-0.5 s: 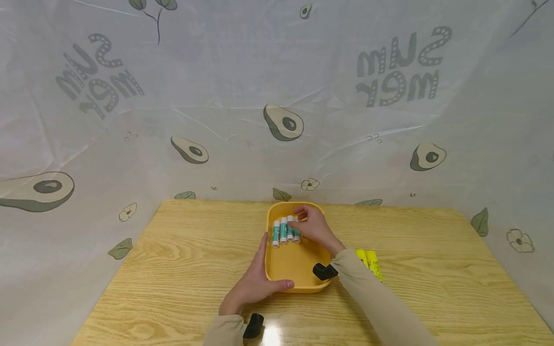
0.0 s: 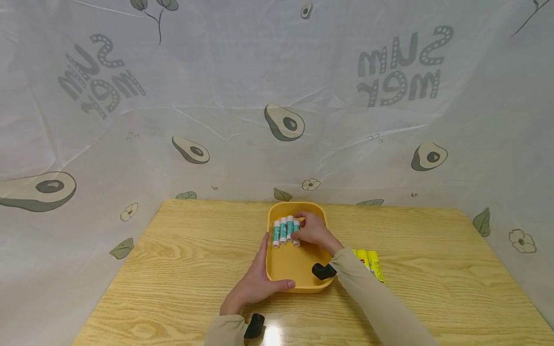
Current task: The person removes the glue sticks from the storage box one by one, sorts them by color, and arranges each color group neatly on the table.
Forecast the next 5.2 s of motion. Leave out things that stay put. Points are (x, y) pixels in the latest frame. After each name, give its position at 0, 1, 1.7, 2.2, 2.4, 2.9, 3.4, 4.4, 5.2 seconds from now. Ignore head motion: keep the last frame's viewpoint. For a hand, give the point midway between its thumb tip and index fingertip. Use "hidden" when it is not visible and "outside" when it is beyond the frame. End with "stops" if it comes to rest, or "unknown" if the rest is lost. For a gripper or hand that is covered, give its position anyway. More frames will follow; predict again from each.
small green and white glue stick: (296, 232) (296, 231) (299, 222) (314, 220) (321, 221) (333, 222) (342, 224) (342, 230) (341, 232)
right hand: (298, 227) (298, 226) (302, 216) (318, 213) (324, 214) (336, 215) (345, 217) (343, 224) (344, 226)

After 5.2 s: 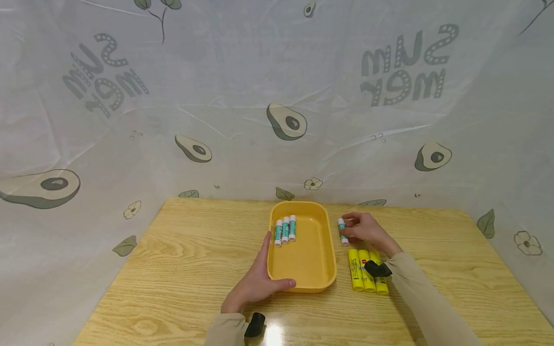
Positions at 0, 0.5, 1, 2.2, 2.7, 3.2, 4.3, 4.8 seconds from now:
right hand: (346, 226) (347, 224) (349, 224) (340, 208) (323, 208) (307, 214) (297, 224) (297, 226)

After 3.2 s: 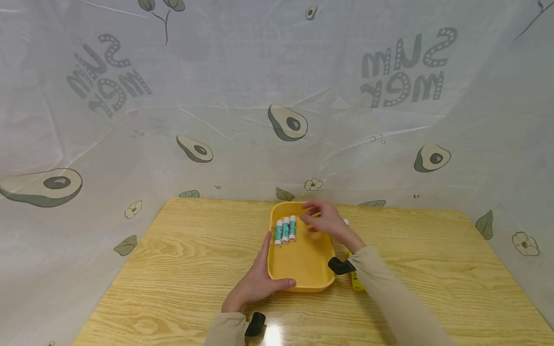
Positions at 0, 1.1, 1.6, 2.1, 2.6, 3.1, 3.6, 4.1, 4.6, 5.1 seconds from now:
small green and white glue stick: (293, 228) (292, 227) (293, 229) (294, 231) (295, 231) (298, 224) (308, 220) (325, 219) (342, 221) (353, 225)
right hand: (307, 214) (297, 224) (297, 226) (296, 230) (297, 227) (301, 218) (311, 215) (329, 212) (345, 214) (357, 218)

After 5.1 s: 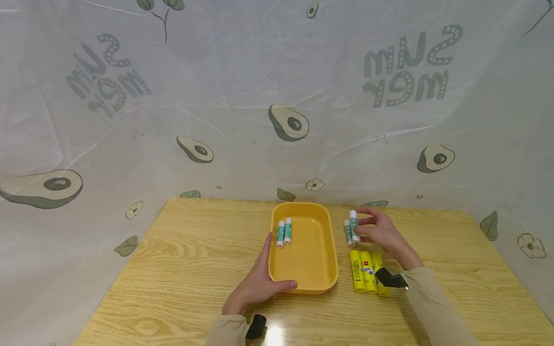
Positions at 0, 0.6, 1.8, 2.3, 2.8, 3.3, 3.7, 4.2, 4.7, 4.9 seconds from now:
right hand: (359, 219) (365, 223) (361, 228) (362, 229) (362, 228) (363, 213) (355, 209) (342, 209) (323, 213) (315, 215)

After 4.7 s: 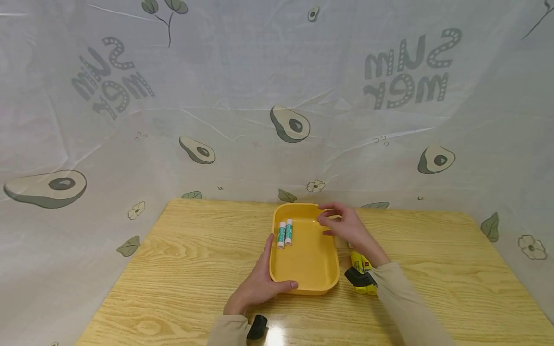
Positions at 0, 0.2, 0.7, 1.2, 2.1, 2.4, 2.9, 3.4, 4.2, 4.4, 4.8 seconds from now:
small green and white glue stick: (288, 232) (288, 232) (288, 232) (288, 232) (289, 232) (290, 233) (293, 233) (295, 237) (295, 232) (300, 230) (308, 228)
right hand: (323, 214) (316, 216) (299, 215) (292, 218) (292, 230) (293, 230) (296, 229) (297, 233) (299, 225) (302, 223) (311, 221)

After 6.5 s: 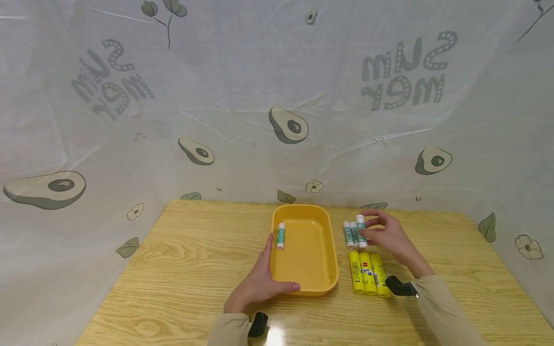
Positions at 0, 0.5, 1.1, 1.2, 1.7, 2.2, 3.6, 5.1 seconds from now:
right hand: (364, 222) (370, 225) (370, 229) (370, 229) (369, 228) (368, 229) (371, 215) (328, 212)

